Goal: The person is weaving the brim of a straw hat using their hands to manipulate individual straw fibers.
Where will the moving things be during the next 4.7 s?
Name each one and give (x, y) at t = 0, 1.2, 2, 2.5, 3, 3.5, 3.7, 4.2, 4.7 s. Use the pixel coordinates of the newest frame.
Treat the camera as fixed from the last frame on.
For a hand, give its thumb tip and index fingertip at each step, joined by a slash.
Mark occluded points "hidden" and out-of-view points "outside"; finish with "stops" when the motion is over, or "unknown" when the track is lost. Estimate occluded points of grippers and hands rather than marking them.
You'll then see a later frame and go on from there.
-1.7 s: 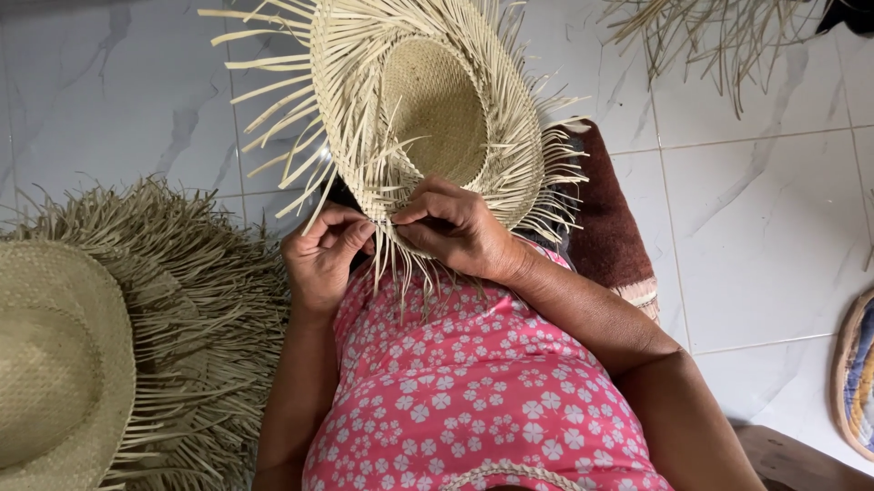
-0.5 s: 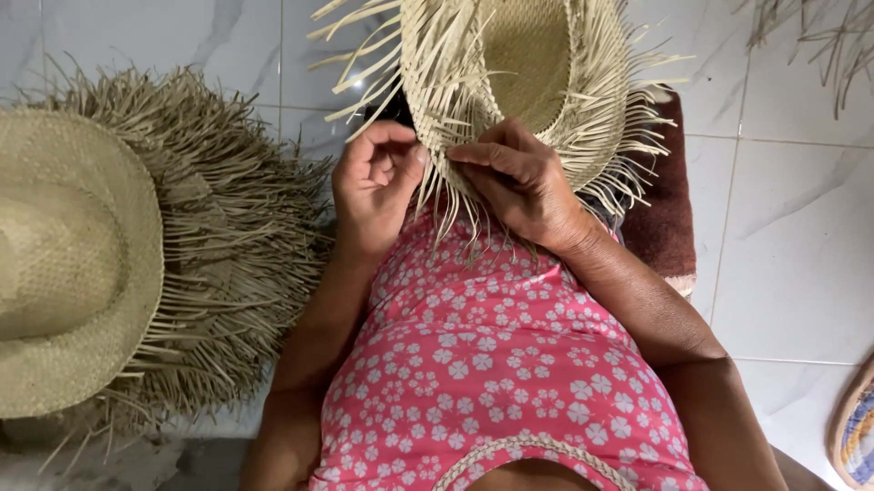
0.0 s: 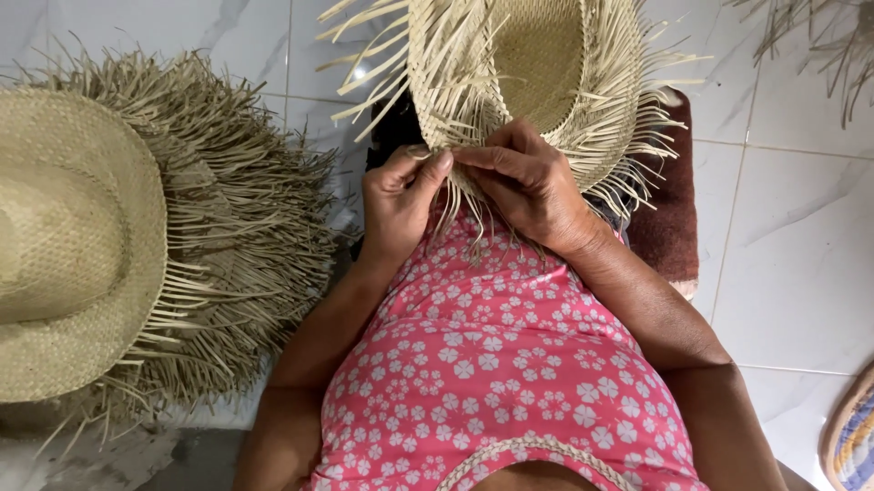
unfinished straw hat with loose fibers: (524, 79) (522, 91) (522, 93) (520, 95) (525, 96) (520, 95) (519, 96) (525, 96) (527, 99)
left hand: (449, 157)/(453, 166) (445, 153)/(439, 146) (448, 162)/(437, 159) (445, 162)/(437, 158) (448, 162)/(440, 157) (458, 164)/(449, 166) (455, 168)/(448, 169) (442, 172)/(448, 157) (453, 179)/(459, 165)
right hand: (478, 168)/(458, 155) (520, 180)/(492, 166) (491, 181)/(470, 168) (498, 179)/(475, 165) (495, 178)/(473, 167) (491, 182)/(479, 170) (494, 178)/(479, 173) (493, 180)/(474, 175) (496, 180)/(482, 178)

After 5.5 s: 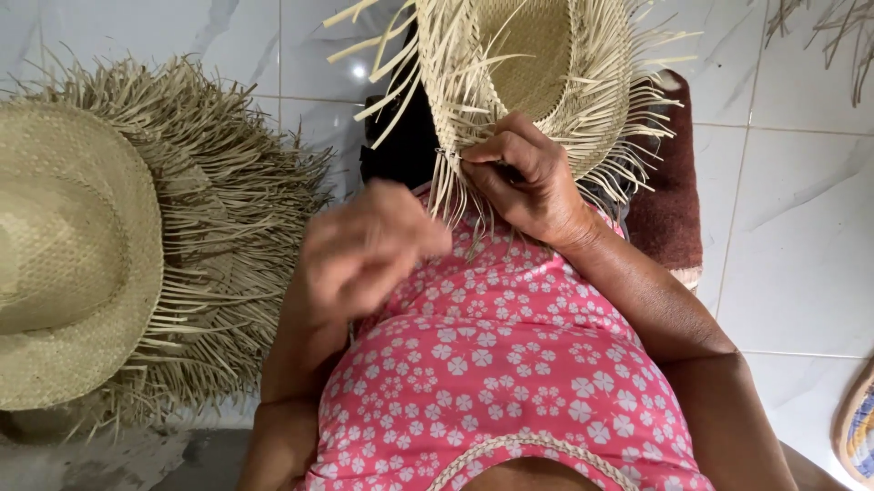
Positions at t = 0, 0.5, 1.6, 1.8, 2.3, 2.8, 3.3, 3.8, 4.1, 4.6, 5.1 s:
unfinished straw hat with loose fibers: (523, 79) (518, 80) (517, 81) (519, 80) (515, 81) (518, 79) (511, 78) (477, 71) (475, 60) (477, 58) (483, 52)
left hand: (418, 255)/(434, 255) (438, 183)/(452, 171) (440, 168)/(438, 158) (439, 166)/(439, 155) (446, 157)/(430, 153) (433, 153)/(432, 159) (435, 159)/(447, 173) (388, 135)/(396, 148) (400, 136)/(403, 149) (400, 135)/(400, 147) (403, 132)/(397, 141)
right hand: (468, 166)/(465, 156) (466, 171)/(464, 160) (466, 168)/(464, 160) (466, 170)/(464, 162) (465, 169)/(458, 161) (471, 159)/(458, 148) (469, 168)/(446, 157) (538, 171)/(508, 143) (559, 126)/(542, 87) (511, 119)/(502, 86) (513, 124)/(500, 90)

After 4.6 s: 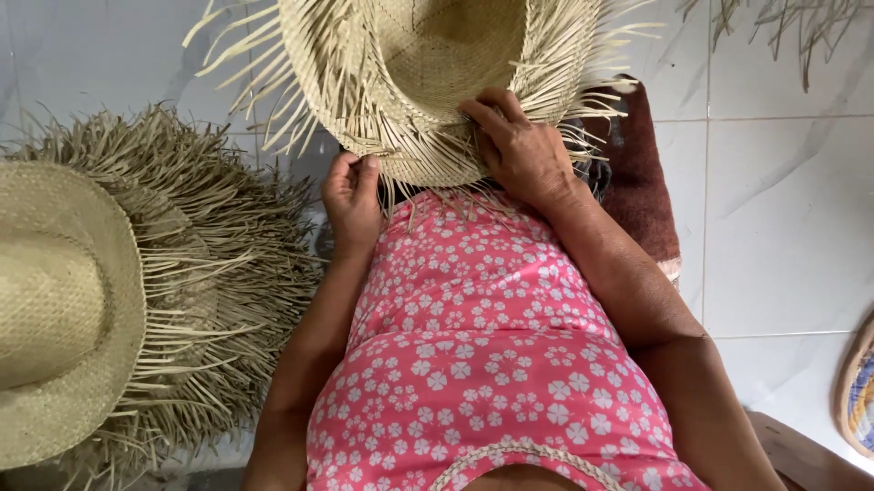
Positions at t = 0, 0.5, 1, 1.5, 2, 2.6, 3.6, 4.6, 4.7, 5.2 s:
unfinished straw hat with loose fibers: (440, 79) (444, 73) (446, 64) (490, 72) (561, 103) (492, 97) (477, 110) stops
left hand: (373, 159)/(375, 171) (376, 157)/(372, 165) (376, 156)/(372, 166) (373, 160)/(371, 166) (456, 207)/(472, 190) (387, 181)/(391, 171) (408, 206)/(408, 186) (384, 178)/(387, 181) (378, 168)/(385, 177) (386, 183)/(381, 180)
right hand: (480, 134)/(466, 104) (483, 138)/(466, 107) (483, 137)/(468, 108) (496, 162)/(492, 150) (615, 194)/(614, 182) (483, 171)/(484, 158) (448, 205)/(448, 184) (422, 201)/(426, 201) (422, 202)/(426, 203) (432, 189)/(437, 186)

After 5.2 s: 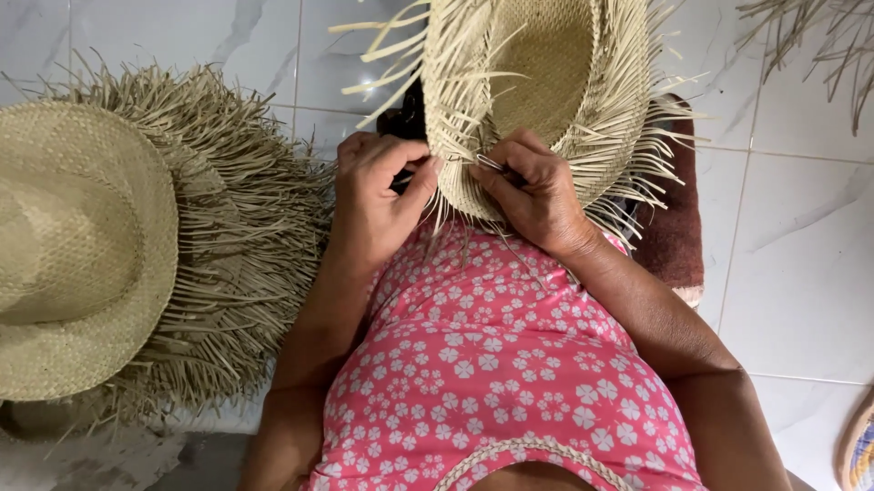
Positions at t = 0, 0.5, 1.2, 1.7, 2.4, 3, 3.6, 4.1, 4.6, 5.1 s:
small metal weaving needle: (489, 162) hidden hidden hidden hidden (476, 163) (474, 169) (467, 172) (469, 168) hidden
left hand: (440, 159)/(433, 157) (443, 155)/(444, 130) (446, 163)/(442, 144) (449, 162)/(450, 154) (449, 170)/(459, 157) (455, 205)/(465, 163) (462, 183)/(475, 176) (448, 182)/(451, 177) (448, 173)/(451, 165) (471, 172)/(449, 151)
right hand: (476, 174)/(481, 172) (530, 156)/(509, 133) (492, 178)/(473, 164) (489, 179)/(473, 169) (489, 181)/(480, 173) (495, 173)/(492, 163) (491, 176)/(489, 167) (487, 179)/(487, 171) (487, 177)/(488, 168) (483, 180)/(477, 169)

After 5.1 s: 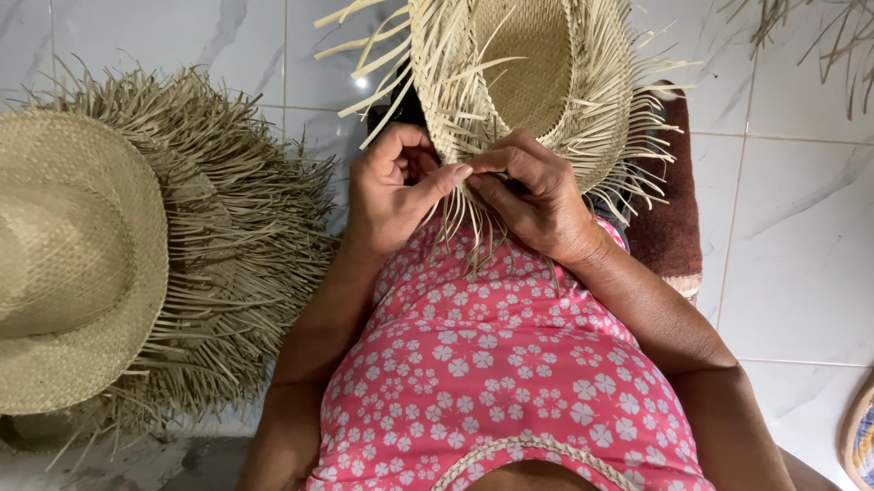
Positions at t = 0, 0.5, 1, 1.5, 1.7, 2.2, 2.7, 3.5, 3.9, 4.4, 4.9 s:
left hand: (462, 169)/(439, 148) (445, 187)/(444, 198) (450, 171)/(452, 180) (431, 163)/(438, 171) (428, 163)/(436, 170) (436, 149)/(426, 154) (443, 171)/(433, 148) (447, 171)/(433, 145) (443, 161)/(434, 154) (447, 166)/(436, 163) (433, 177)/(438, 159)
right hand: (475, 177)/(468, 166) (484, 177)/(460, 163) (511, 171)/(471, 155) (530, 170)/(495, 152) (530, 171)/(495, 152) (527, 168)/(493, 149) (488, 181)/(464, 172) (486, 172)/(460, 165) (485, 175)/(461, 168) (481, 176)/(469, 169) (483, 181)/(467, 173)

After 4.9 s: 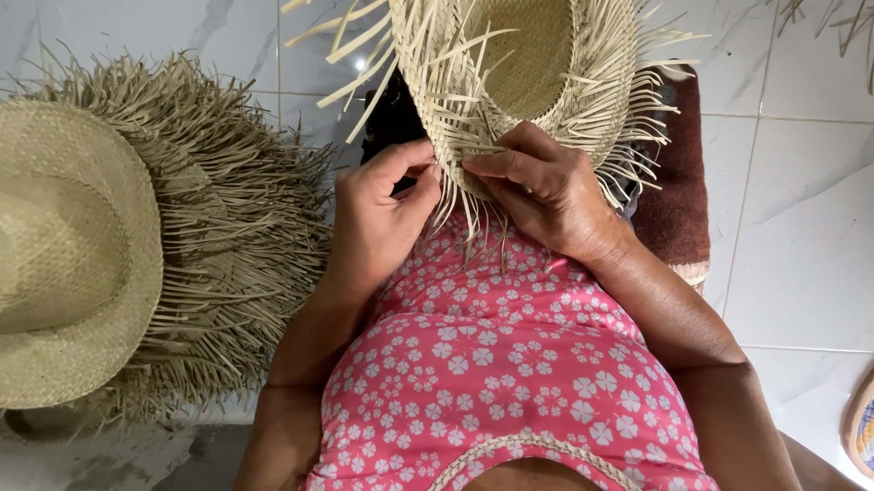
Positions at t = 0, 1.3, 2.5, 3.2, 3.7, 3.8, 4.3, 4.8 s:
unfinished straw hat with loose fibers: (513, 82) (523, 81) (539, 75) (532, 79) (526, 81) (526, 82) (521, 82) (519, 80)
left hand: (434, 172)/(439, 153) (441, 164)/(446, 141) (410, 215)/(415, 198) (457, 198)/(464, 194) (443, 160)/(441, 152) (443, 160)/(439, 152) (450, 164)/(438, 146) (428, 160)/(422, 138)
right hand: (485, 175)/(469, 168) (481, 173)/(475, 161) (489, 162)/(491, 155) (485, 160)/(485, 154) (481, 163)/(481, 156) (480, 164)/(481, 156) (478, 169)/(475, 161) (486, 163)/(469, 154)

